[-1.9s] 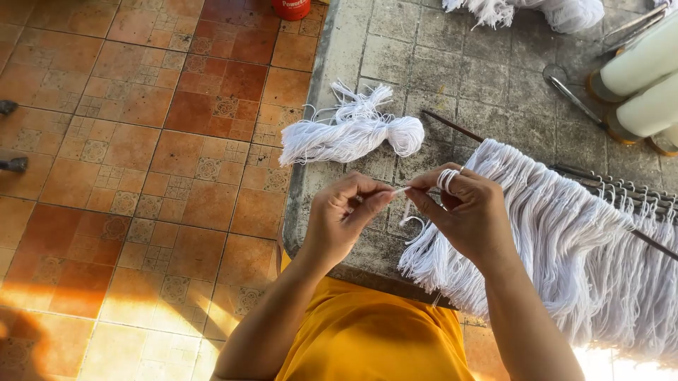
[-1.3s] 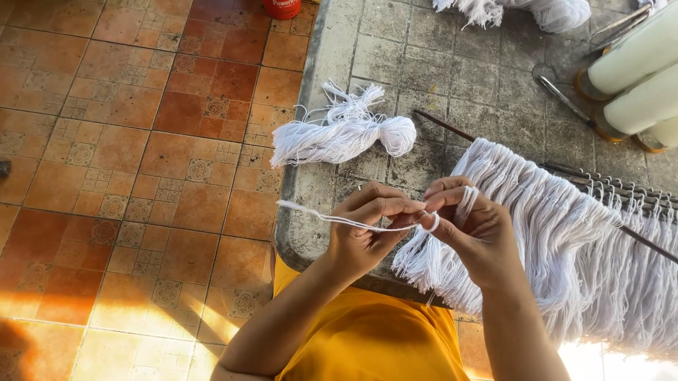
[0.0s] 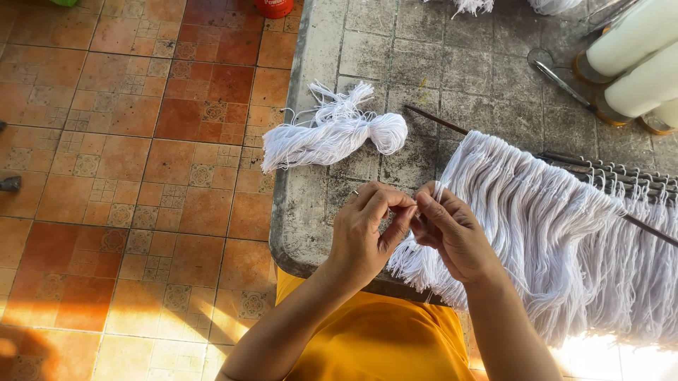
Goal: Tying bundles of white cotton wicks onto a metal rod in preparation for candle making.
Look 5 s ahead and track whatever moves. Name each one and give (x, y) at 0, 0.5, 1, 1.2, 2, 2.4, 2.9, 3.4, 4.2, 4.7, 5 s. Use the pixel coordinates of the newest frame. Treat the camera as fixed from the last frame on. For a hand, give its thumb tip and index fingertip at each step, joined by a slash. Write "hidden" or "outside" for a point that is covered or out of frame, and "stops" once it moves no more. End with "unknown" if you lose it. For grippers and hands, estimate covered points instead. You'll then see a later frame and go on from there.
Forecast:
bunch of knotted white wicks: (439, 193) (436, 199) (444, 201) (453, 193) (429, 192) (432, 193) (438, 204) (441, 196) (471, 182) (421, 130) (418, 139)
white cotton wick strand: (414, 208) (407, 205) (405, 203) (403, 200) (407, 211) (411, 204) hidden hidden hidden hidden hidden
left hand: (410, 206)/(409, 208) (397, 198)/(399, 202) (383, 194)/(389, 201) (384, 195)/(390, 199) (397, 202)/(395, 203) (399, 205)/(396, 204) (412, 210)/(408, 207) (414, 205)/(395, 194) (350, 181)/(339, 192) (364, 144)/(369, 141) (362, 142)/(370, 133)
right hand: (422, 197)/(416, 207) (417, 208)/(408, 210) (423, 208)/(417, 215) (415, 203)/(414, 200) (414, 212)/(412, 212) (405, 215)/(408, 212) (453, 183)/(413, 186) (468, 179)/(420, 161) (529, 142)/(522, 155) (392, 146)/(399, 140) (390, 156)/(402, 161)

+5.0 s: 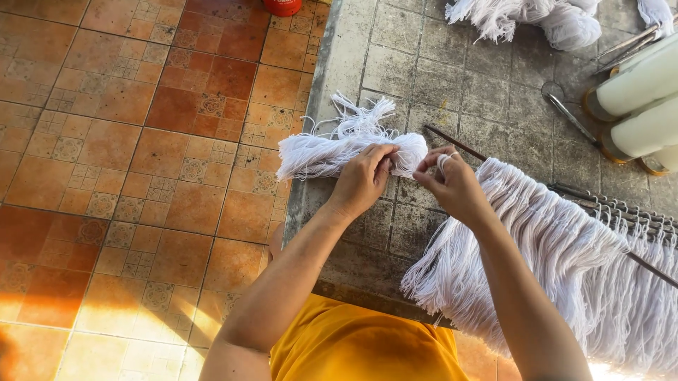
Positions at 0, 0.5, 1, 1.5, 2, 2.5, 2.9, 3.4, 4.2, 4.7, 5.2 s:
bunch of knotted white wicks: (444, 162) (517, 299) (563, 201) (501, 204) (401, 210) (403, 213) (438, 238) (462, 231) (451, 251) (454, 248) (449, 249)
white cotton wick strand: hidden (445, 342) (450, 206) (410, 222) (375, 222) (378, 218) (406, 234) (426, 241) (430, 242) (429, 250) (426, 247)
left hand: (388, 160)/(397, 152) (401, 160)/(408, 154) (377, 212)/(389, 197) (351, 218)/(347, 213) (351, 225)/(346, 215) (370, 238)/(367, 245) (400, 234)/(402, 234) (412, 246)/(415, 240) (426, 255)/(434, 251) stops
right hand: (414, 177)/(425, 182) (453, 271)/(450, 278) (520, 198)/(531, 199) (467, 217)/(472, 221) (379, 229)/(388, 226) (381, 224)/(385, 224) (408, 247)/(408, 243) (440, 228)/(427, 216) (427, 248)/(415, 246) (432, 247)/(427, 248) (424, 249)/(420, 250)

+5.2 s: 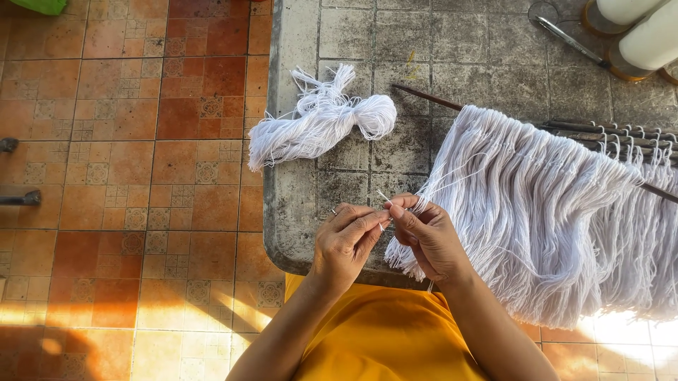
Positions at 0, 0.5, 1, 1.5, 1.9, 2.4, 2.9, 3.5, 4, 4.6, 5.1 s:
bunch of knotted white wicks: (421, 205) (432, 196) (428, 204) (421, 208) (425, 207) (501, 193) (507, 200) (412, 173) (487, 203) (473, 182) (480, 191)
white cotton wick strand: (389, 206) (399, 212) (392, 221) (387, 221) (389, 221) (422, 181) (428, 182) (373, 188) (361, 232) (388, 220) (429, 201)
left hand: (382, 217)/(387, 215) (384, 220)/(390, 216) (397, 241)/(375, 167) (394, 237)/(390, 178) (397, 232)/(402, 189) (325, 195)/(333, 182) (322, 190)/(322, 185) (360, 193)/(363, 189) (394, 230)/(399, 224) (436, 280)/(430, 275) (420, 206)/(414, 209)
right hand: (394, 210)/(392, 212) (410, 198)/(408, 200) (394, 219)/(396, 216) (390, 228)/(385, 222) (392, 230)/(387, 224) (563, 161)/(566, 157) (560, 176)/(561, 174) (367, 190)/(367, 183) (424, 231)/(429, 217) (433, 196)/(436, 198) (420, 205)/(435, 192)

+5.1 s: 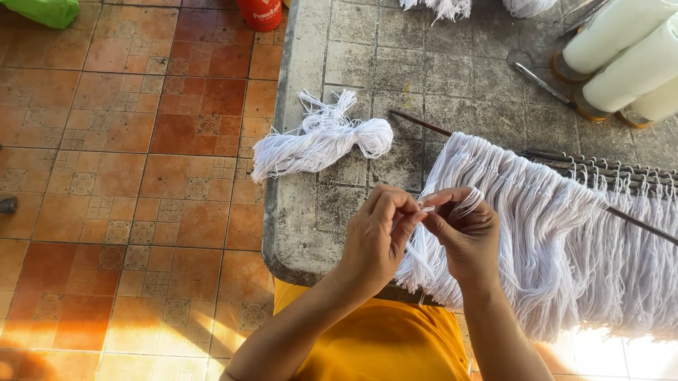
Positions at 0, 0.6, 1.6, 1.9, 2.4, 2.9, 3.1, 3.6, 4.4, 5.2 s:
bunch of knotted white wicks: (469, 201) (471, 196) (453, 196) (445, 194) (457, 198) (501, 190) (579, 166) (470, 151) (461, 164) (454, 177)
white cotton wick strand: (425, 207) (414, 204) (411, 206) (406, 201) hidden hidden hidden hidden hidden hidden
left hand: (418, 211)/(413, 213) (411, 214)/(408, 214) (402, 209)/(401, 216) (397, 196)/(398, 195) (431, 211)/(429, 208) (434, 211)/(415, 190) (409, 204)/(405, 190) (353, 142)/(355, 140) (350, 152)/(359, 137) (355, 153)/(362, 139)
right hand: (416, 212)/(430, 201) (445, 193)/(435, 186) (434, 205)/(412, 198) (405, 211)/(404, 206) (489, 188)/(431, 156) (584, 130)/(553, 142) (662, 78)/outside (398, 145)/(400, 139) (379, 150)/(385, 145) (371, 151)/(378, 148)

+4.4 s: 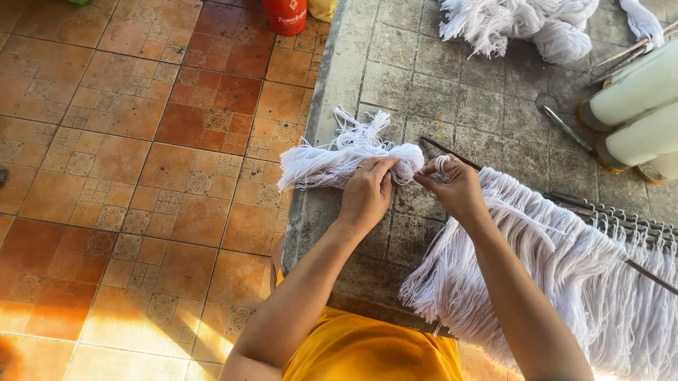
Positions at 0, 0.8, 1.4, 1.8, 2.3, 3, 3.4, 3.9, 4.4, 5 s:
bunch of knotted white wicks: (498, 203) (488, 214) (500, 219) (536, 354) (588, 219) (449, 258) (450, 258) (458, 267) (536, 254) (500, 235)
white cotton wick strand: hidden hidden (407, 188) (459, 365) (458, 223) (366, 232) (359, 230) (364, 242) (471, 224) (447, 236)
left hand: (386, 176)/(398, 162) (390, 177)/(399, 165) (384, 176)/(397, 166) (393, 176)/(403, 162) (385, 229)/(398, 217) (357, 243)/(352, 235) (335, 227)/(331, 229) (353, 245)/(341, 245) (398, 243)/(407, 250) (426, 230)/(433, 229)
right hand: (415, 178)/(422, 174) (406, 177)/(412, 175) (416, 205)/(418, 203) (563, 373)/outside (544, 219)/(548, 224) (377, 238)/(380, 228) (378, 235)/(384, 233) (370, 241)/(366, 237) (549, 207)/(555, 223) (448, 248)/(463, 257)

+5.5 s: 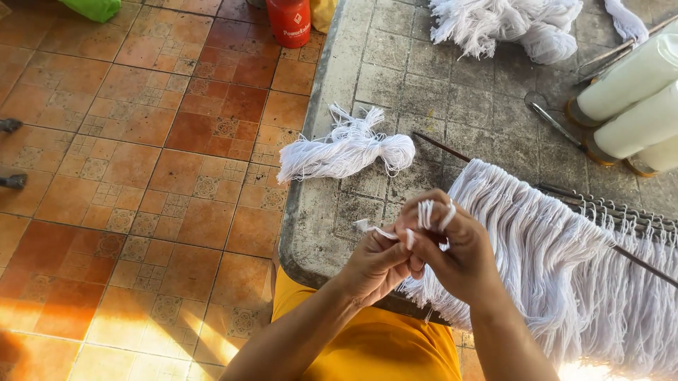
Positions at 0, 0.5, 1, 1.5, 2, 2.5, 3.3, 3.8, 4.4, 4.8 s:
bunch of knotted white wicks: (426, 214) (453, 215) (462, 211) (454, 215) (429, 245) (449, 212) (455, 224) (463, 216) (465, 211) (414, 206)
white cotton wick strand: (387, 233) (382, 261) (442, 222) (439, 216) (423, 217) (416, 230) hidden hidden hidden hidden
left hand: (410, 249)/(412, 249) (421, 223)/(421, 221) (435, 228)/(429, 224) (434, 221)/(437, 219) (405, 207)/(410, 214) (419, 210)/(420, 217) (432, 213)/(437, 209) (433, 231)/(421, 221) (377, 191)/(370, 196) (369, 154)/(374, 152)
right hand: (394, 234)/(398, 234) (425, 228)/(427, 228) (437, 219)/(439, 218) (444, 219)/(439, 227) (443, 215)/(427, 228) (414, 225)/(417, 220) (481, 210)/(467, 225) (495, 205)/(459, 180) (552, 183)/(540, 198) (390, 166)/(395, 161)

